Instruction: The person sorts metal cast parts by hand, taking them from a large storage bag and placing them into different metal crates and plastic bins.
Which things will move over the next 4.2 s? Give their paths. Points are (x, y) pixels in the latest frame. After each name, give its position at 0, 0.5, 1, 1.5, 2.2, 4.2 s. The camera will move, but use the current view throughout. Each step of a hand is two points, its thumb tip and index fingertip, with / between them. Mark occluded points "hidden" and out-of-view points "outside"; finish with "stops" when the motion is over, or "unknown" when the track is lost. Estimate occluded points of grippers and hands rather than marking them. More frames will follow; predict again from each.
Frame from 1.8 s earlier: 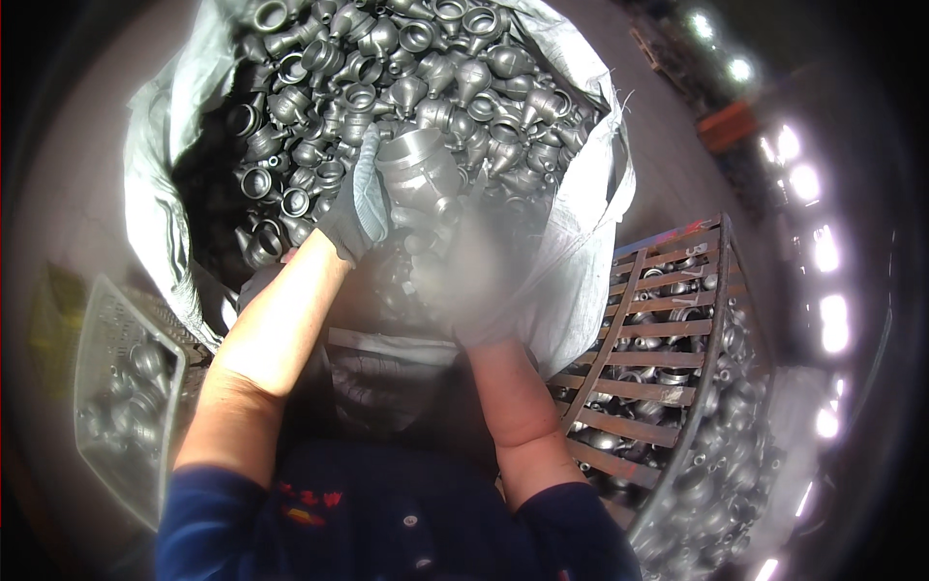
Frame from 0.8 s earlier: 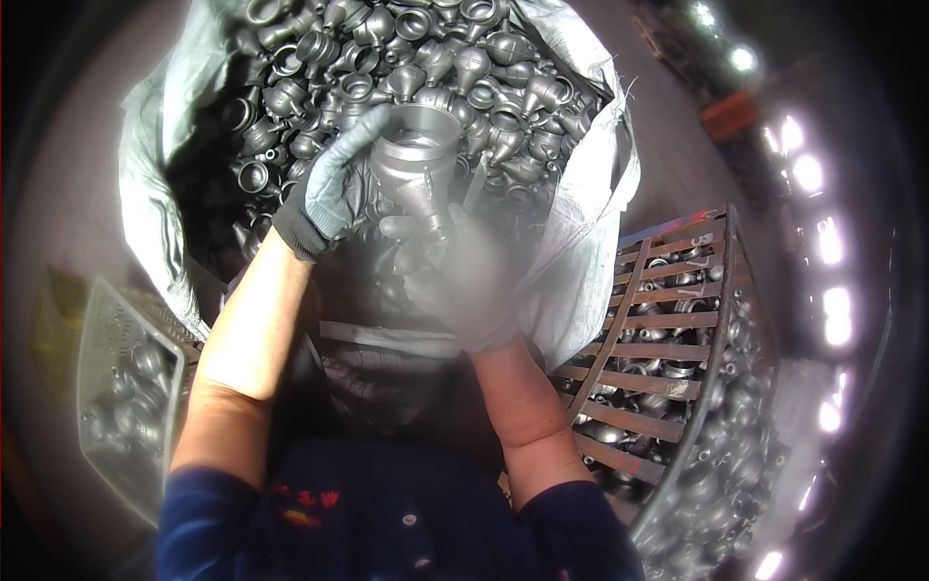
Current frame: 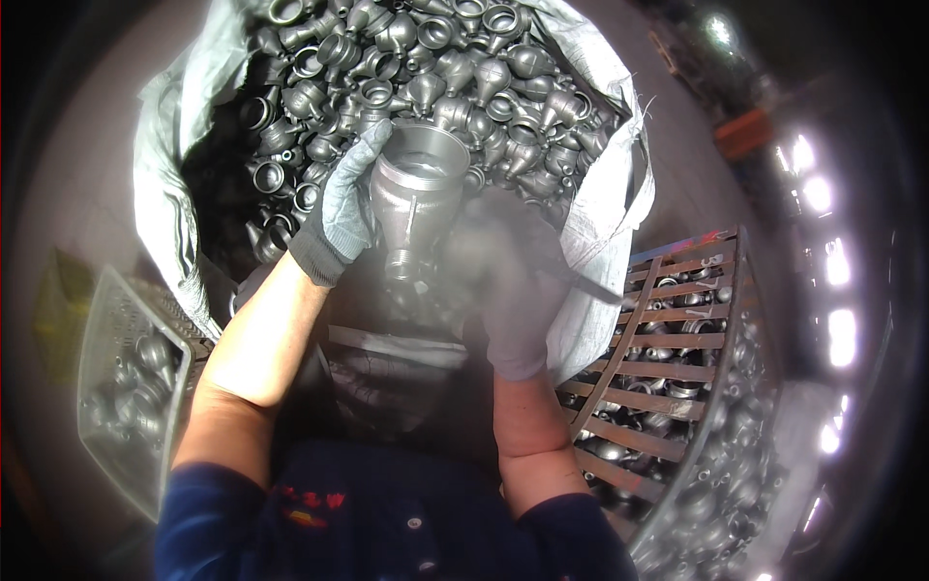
gray metal cast part: (418, 189) (420, 193) (405, 181) (103, 304) (112, 386) hidden
thin metal hand file: (581, 283) (575, 270) (571, 259) (505, 236) (463, 222) hidden
left hand: (371, 128)/(420, 130) (378, 137)/(417, 135) (348, 130)/(401, 124) (70, 334)/(72, 308) (183, 282)/(183, 262) (375, 140)/(389, 131)
right hand: (494, 225)/(496, 198) (456, 225)/(457, 203) (494, 222)/(484, 208) (465, 226)/(446, 210) (430, 242)/(414, 231) (468, 236)/(461, 217)

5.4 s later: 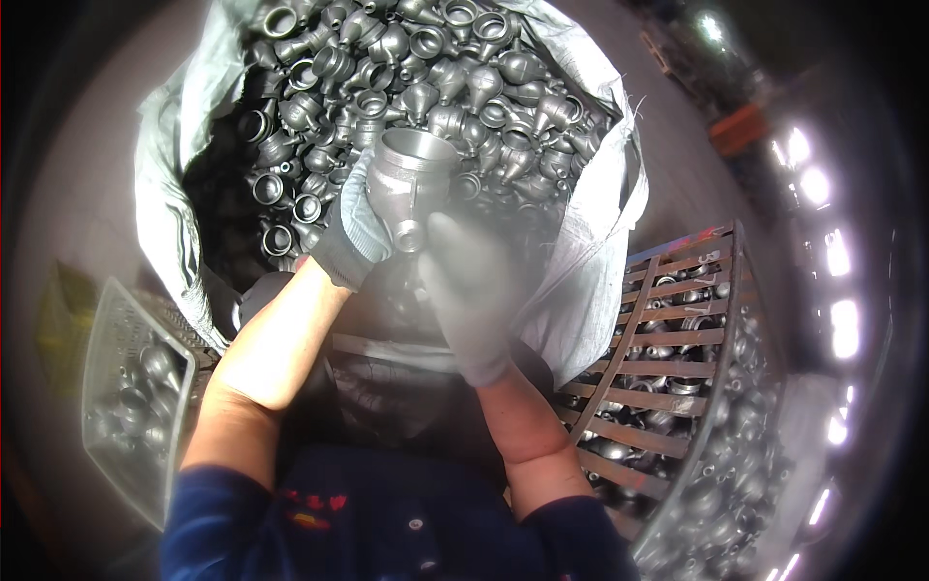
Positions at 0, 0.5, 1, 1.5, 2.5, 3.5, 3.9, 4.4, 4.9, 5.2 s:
gray metal cast part: (412, 180) (423, 178) (435, 173) (438, 180) (436, 186) (428, 193) (408, 205) (424, 175) stops
thin metal hand file: hidden hidden hidden hidden (540, 204) (531, 204) (498, 202) (509, 189) (499, 191) (510, 194)
left hand: (373, 150)/(414, 144) (386, 143)/(412, 137) (385, 150)/(388, 133) (387, 147)/(402, 127) (393, 144)/(408, 127) (387, 146)/(396, 134) (390, 149)/(407, 150) (384, 144)/(423, 136) (391, 146)/(429, 145) (386, 137)/(431, 136)
right hand: (429, 258)/(445, 218) (454, 240)/(463, 206) (490, 233)/(488, 204) (492, 228)/(479, 217) (504, 229)/(488, 241) (487, 234)/(478, 245) (453, 248)/(449, 242) (452, 241)/(441, 241) (471, 233)/(441, 251) (475, 238)/(448, 253)

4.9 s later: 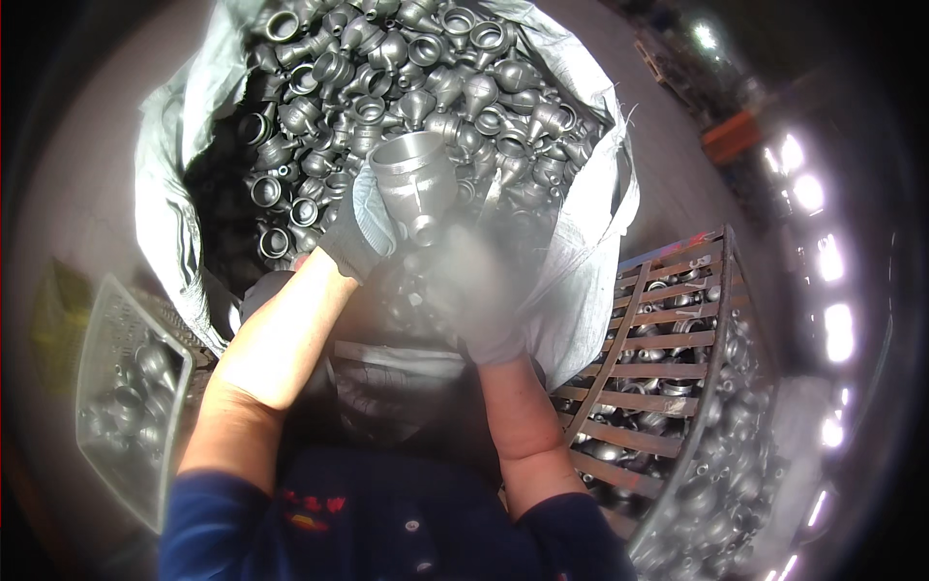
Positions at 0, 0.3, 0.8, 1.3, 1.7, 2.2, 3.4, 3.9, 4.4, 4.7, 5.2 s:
gray metal cast part: (414, 180) (417, 182) (418, 187) (412, 186) (414, 195) (420, 204) (410, 183) (396, 204) (80, 371) (102, 394) (140, 425)
thin metal hand file: (492, 195) (503, 198) (518, 205) (549, 226) (570, 270) hidden hidden hidden (460, 241) (458, 235) (468, 253)
left hand: (388, 151)/(425, 150) (384, 141)/(427, 142) (383, 150)/(419, 150) (375, 151)/(420, 144) (377, 155)/(424, 153) (381, 164)/(423, 158) (364, 150)/(408, 138) (354, 182)/(365, 155) (73, 363)/(68, 353) (90, 311)/(89, 298) (280, 246)/(278, 250)
right hand: (465, 235)/(437, 252) (469, 240)/(442, 254) (475, 242)/(455, 232) (509, 236)/(466, 231) (484, 226)/(490, 198) (457, 223)/(460, 199) (434, 256)/(409, 258) (421, 279)/(407, 259) (431, 272)/(410, 265) (426, 271)/(408, 266) (431, 286)/(415, 282)

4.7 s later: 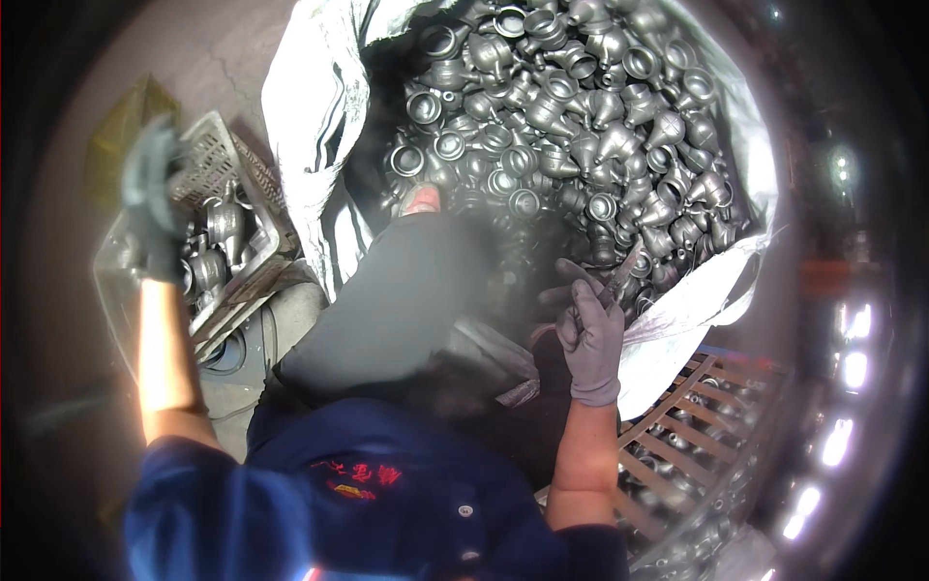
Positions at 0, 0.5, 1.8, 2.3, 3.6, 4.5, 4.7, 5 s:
gray metal cast part: (140, 236) (168, 283) stops
gray metal cast part: hidden hidden (597, 191) (639, 246) (612, 232) (605, 200) (627, 207) (628, 201)
thin metal hand file: (627, 269) (622, 287) hidden hidden (697, 340) (706, 295) hidden hidden
left hand: (167, 148)/(172, 132) (404, 166)/(399, 168) (562, 166)/(554, 150) (631, 185)/(647, 207) (597, 180)/(636, 214) (577, 149)/(617, 171) (593, 157)/(622, 172) (608, 160)/(618, 154)
right hand: (582, 285)/(564, 269) (577, 300)/(558, 285) (604, 259)/(576, 241) (662, 280)/(642, 263) (665, 265)/(680, 248) (653, 289)/(655, 263) (627, 274)/(658, 254) (625, 271)/(651, 255)

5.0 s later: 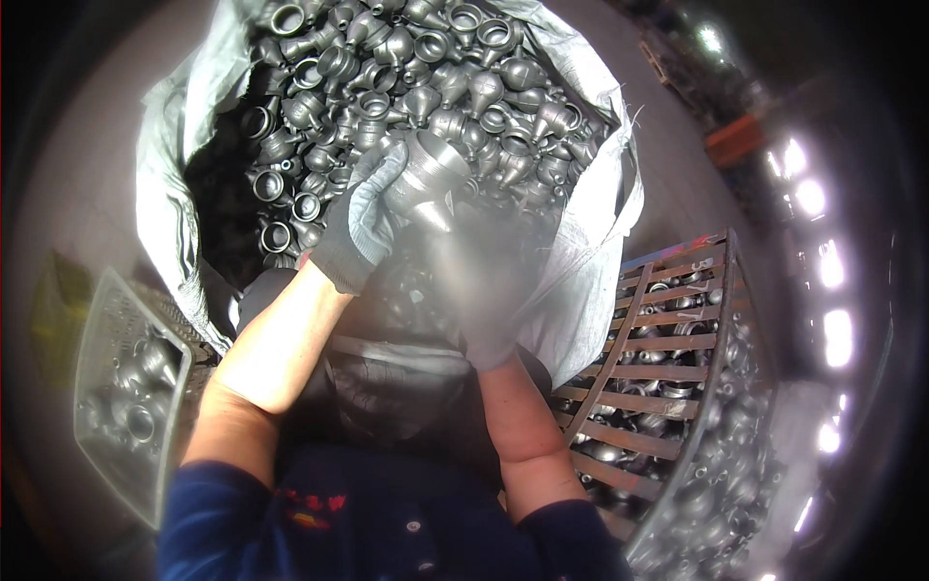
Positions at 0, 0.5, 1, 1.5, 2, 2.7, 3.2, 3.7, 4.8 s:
gray metal cast part: (428, 176) (437, 177) (448, 188) (454, 189) (455, 190) (452, 202) (373, 221) (95, 339) hidden
left hand: (394, 152)/(411, 141) (390, 150)/(407, 137) (401, 160)/(410, 138) (415, 165)/(423, 139) (407, 166)/(418, 144) (414, 158)/(422, 143) (323, 176)/(321, 160) (73, 342)/(71, 347) (284, 281)/(282, 265)
right hand: (455, 237)/(471, 209) (474, 246)/(474, 221) (492, 242)/(489, 224) (501, 243)/(493, 233) (515, 234)/(499, 224) (513, 233)/(490, 247) (481, 250)/(456, 254) (444, 254)/(418, 248) (444, 269)/(421, 268)

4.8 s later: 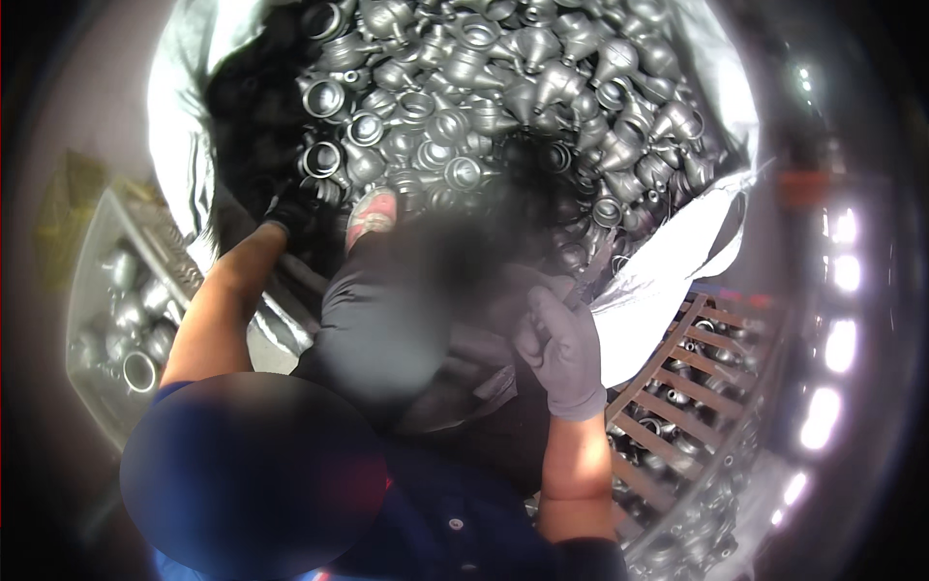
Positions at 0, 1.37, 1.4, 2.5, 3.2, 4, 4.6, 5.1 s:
gray metal cast part: hidden (603, 174) (602, 179) (599, 203) (595, 213) (586, 217) (565, 224) (607, 200)
thin metal hand file: (595, 264) (670, 264) (671, 267) hidden (672, 286) (667, 282) (670, 280) (674, 277)
left hand: (331, 208)/(332, 187) (562, 129)/(590, 145) (563, 133)/(589, 148) (552, 179)/(596, 131) (572, 160)/(592, 141) (573, 152)/(580, 148) (568, 153)/(579, 156) (578, 131)/(613, 142)
right hand: (552, 294)/(523, 280) (600, 272)/(584, 259) (600, 274)/(585, 264) (587, 286)/(622, 256) (614, 283)/(615, 260) (603, 279)/(604, 255) (583, 294)/(597, 267) (620, 294)/(583, 288)

